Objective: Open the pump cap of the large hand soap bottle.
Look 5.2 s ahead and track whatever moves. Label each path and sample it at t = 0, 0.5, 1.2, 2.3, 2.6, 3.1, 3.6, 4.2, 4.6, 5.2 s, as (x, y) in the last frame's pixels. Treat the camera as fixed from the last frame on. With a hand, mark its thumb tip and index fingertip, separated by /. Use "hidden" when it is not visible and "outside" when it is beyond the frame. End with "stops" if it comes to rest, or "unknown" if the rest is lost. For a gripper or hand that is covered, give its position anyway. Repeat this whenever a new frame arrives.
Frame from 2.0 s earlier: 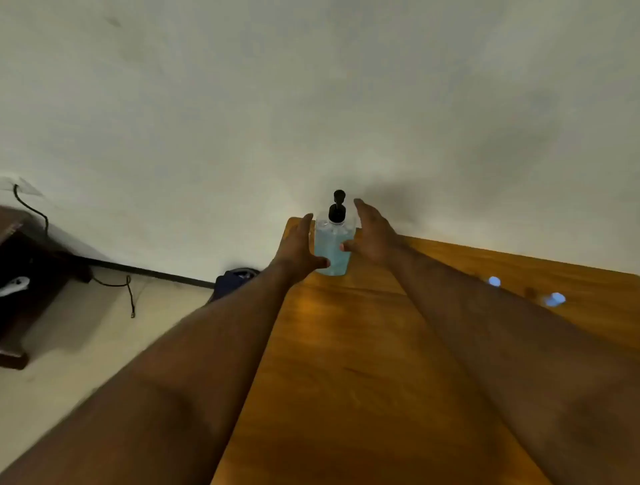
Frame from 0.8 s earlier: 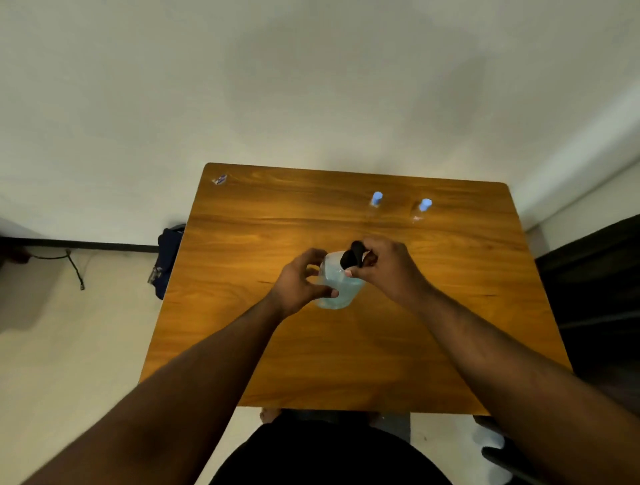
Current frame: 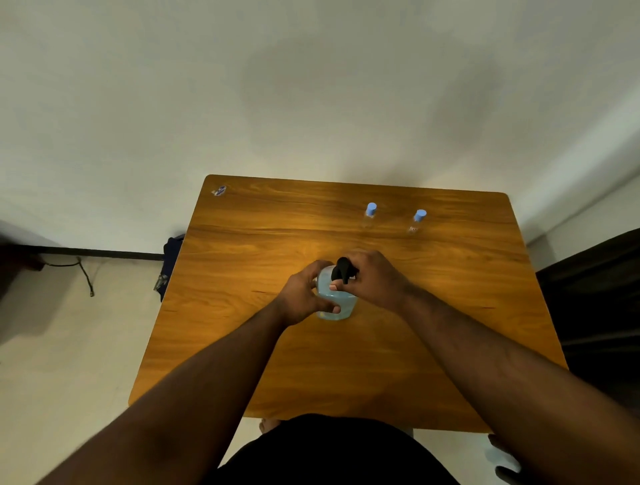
black pump cap with white tube: (342, 271) (343, 273) (339, 270) (342, 268) (341, 271) (347, 263) (350, 252) (356, 240) (366, 225) (364, 188)
left hand: (339, 311)/(336, 269) (337, 312)/(336, 270) (337, 312)/(336, 269) (340, 311)/(337, 268) (338, 311)/(335, 269) (339, 312)/(336, 269) (338, 312)/(336, 269) (338, 312)/(335, 268) (338, 313)/(335, 269) (328, 310)/(314, 256)
right hand: (331, 287)/(339, 277) (345, 239)/(349, 244) (332, 281)/(337, 262) (334, 281)/(344, 257) (332, 289)/(340, 260) (339, 272)/(347, 250) (345, 260)/(351, 238) (352, 248)/(358, 228) (361, 233)/(365, 211) (358, 195)/(364, 160)

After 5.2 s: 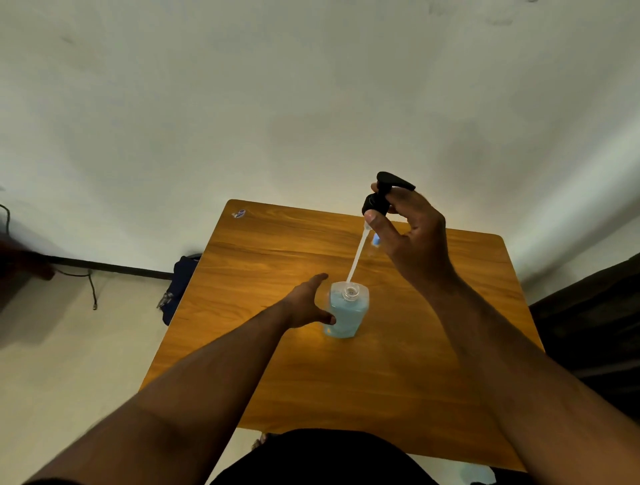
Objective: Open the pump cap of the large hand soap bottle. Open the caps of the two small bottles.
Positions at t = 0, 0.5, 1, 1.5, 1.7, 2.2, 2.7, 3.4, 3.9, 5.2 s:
black pump cap with white tube: (376, 205) (265, 295) (260, 315) (278, 317) stops
small clear bottle: (374, 250) (374, 250) (374, 250) (374, 250) (374, 250) (374, 250) (374, 233) (416, 315) (409, 327) (392, 334)
small blue cap: (376, 240) (376, 240) (376, 240) (376, 240) (376, 240) (376, 240) (374, 224) (430, 305) (415, 315) (396, 327)
left hand: (334, 322)/(323, 273) (243, 336)/(236, 293) (224, 337)/(235, 303) (253, 284)/(251, 264) (332, 254)/(329, 232) (365, 263)/(363, 237) (381, 237)/(374, 234) (426, 326)/(416, 310) (421, 337)/(414, 329) (397, 339)/(393, 331)
right hand: (371, 209)/(377, 183) (271, 298)/(257, 293) (267, 326)/(263, 323) (286, 247)/(275, 251) (375, 226)/(364, 222) (384, 257)/(383, 248) (392, 268)/(391, 256) (428, 309)/(434, 312) (414, 318)/(426, 323) (400, 331)/(395, 322)

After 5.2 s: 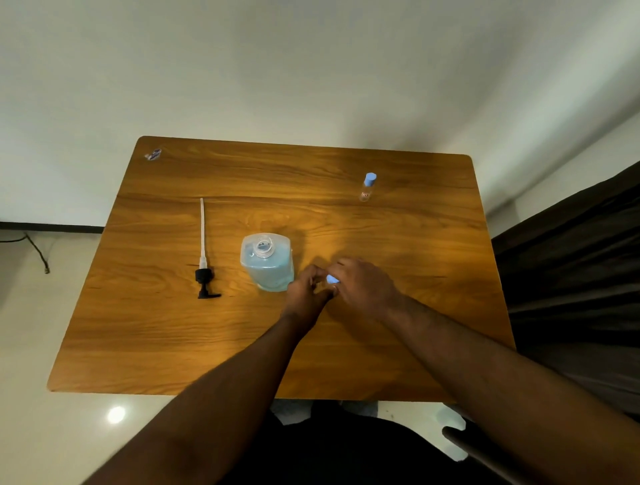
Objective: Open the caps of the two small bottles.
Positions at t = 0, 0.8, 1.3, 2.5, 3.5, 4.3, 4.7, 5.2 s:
small blue cap: (332, 279) (364, 288) stops
small clear bottle: (366, 193) (366, 193) (366, 193) (361, 270) (346, 317) (330, 310) (318, 316) (326, 319)
small blue cap: (370, 179) (370, 179) (370, 179) (380, 255) (358, 310) (373, 285) (370, 316) (363, 320)
left hand: (335, 292)/(328, 284) (336, 308)/(318, 261) (341, 255)/(329, 231) (379, 270)/(371, 250) (355, 323)/(352, 317) (336, 320)/(333, 306) (325, 323)/(319, 308) (333, 332)/(318, 299)
right hand: (334, 284)/(330, 273) (361, 296)/(362, 283) (368, 286)/(366, 264) (378, 262)/(375, 247) (343, 303)/(353, 293) (374, 291)/(366, 271) (368, 324)/(369, 312) (368, 316)/(379, 297)

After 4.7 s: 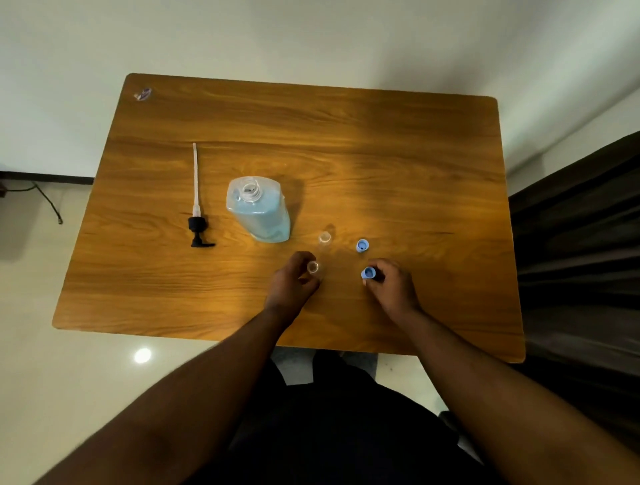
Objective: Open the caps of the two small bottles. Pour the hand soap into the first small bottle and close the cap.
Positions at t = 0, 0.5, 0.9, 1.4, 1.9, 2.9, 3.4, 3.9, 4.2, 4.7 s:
large clear bottle of blue soap: (260, 209) (260, 209) (260, 209) (253, 216) (240, 207) (291, 135) (288, 120) (294, 108) (300, 109) (303, 101)
small clear bottle: (313, 270) (321, 274) (302, 271) (233, 257) (179, 213) (202, 150) (201, 149) (200, 144) (204, 146) (212, 148)
left hand: (320, 277)/(314, 262) (328, 286)/(314, 254) (314, 276)/(308, 256) (244, 266)/(238, 242) (190, 229)/(180, 205) (210, 170)/(200, 127) (211, 168)/(198, 119) (209, 163)/(198, 112) (214, 165)/(203, 115) (220, 165)/(211, 119)
right hand: (366, 281)/(367, 269) (364, 272)/(378, 252) (263, 229)/(281, 173) (232, 239)/(263, 189) (220, 216)/(263, 171) (263, 166)/(261, 89) (267, 162)/(242, 77) (275, 153)/(243, 70) (280, 153)/(248, 70) (286, 147)/(250, 69)

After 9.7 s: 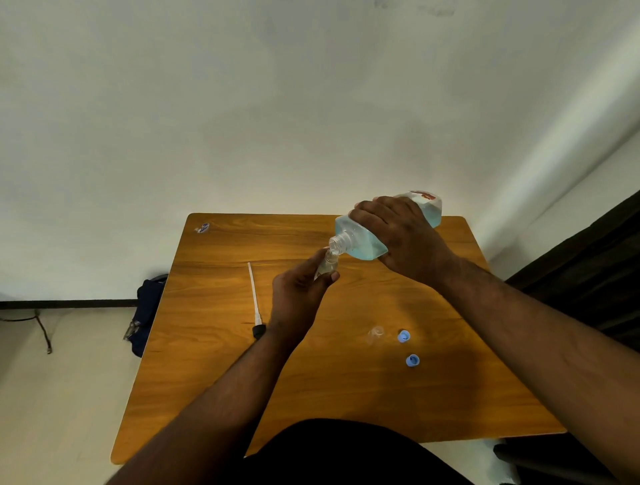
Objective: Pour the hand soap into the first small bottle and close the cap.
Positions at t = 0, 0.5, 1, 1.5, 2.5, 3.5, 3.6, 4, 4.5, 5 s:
large clear bottle of blue soap: (386, 226) (388, 227) (391, 232) (394, 232) (389, 242) (350, 277) (350, 280) (354, 285) stops
small clear bottle: (328, 263) (330, 263) (333, 264) (334, 267) (333, 269) (326, 289) (331, 290) (337, 293) (377, 302) (407, 316)
small blue cap: (413, 361) (413, 361) (413, 361) (413, 361) (413, 361) (413, 361) (413, 361) (413, 361) (413, 361) (419, 344)
left hand: (333, 275)/(322, 248) (336, 275)/(327, 247) (338, 277)/(328, 248) (340, 279)/(331, 249) (337, 281)/(327, 252) (334, 298)/(327, 276) (338, 300)/(331, 278) (343, 303)/(335, 284) (385, 311)/(377, 290) (414, 325)/(402, 302)
right hand: (373, 252)/(353, 214) (374, 255)/(357, 215) (375, 259)/(360, 217) (376, 259)/(360, 219) (371, 267)/(360, 223) (349, 291)/(353, 252) (350, 294)/(352, 254) (355, 301)/(355, 262) (406, 352)/(408, 335) (413, 347)/(411, 334)

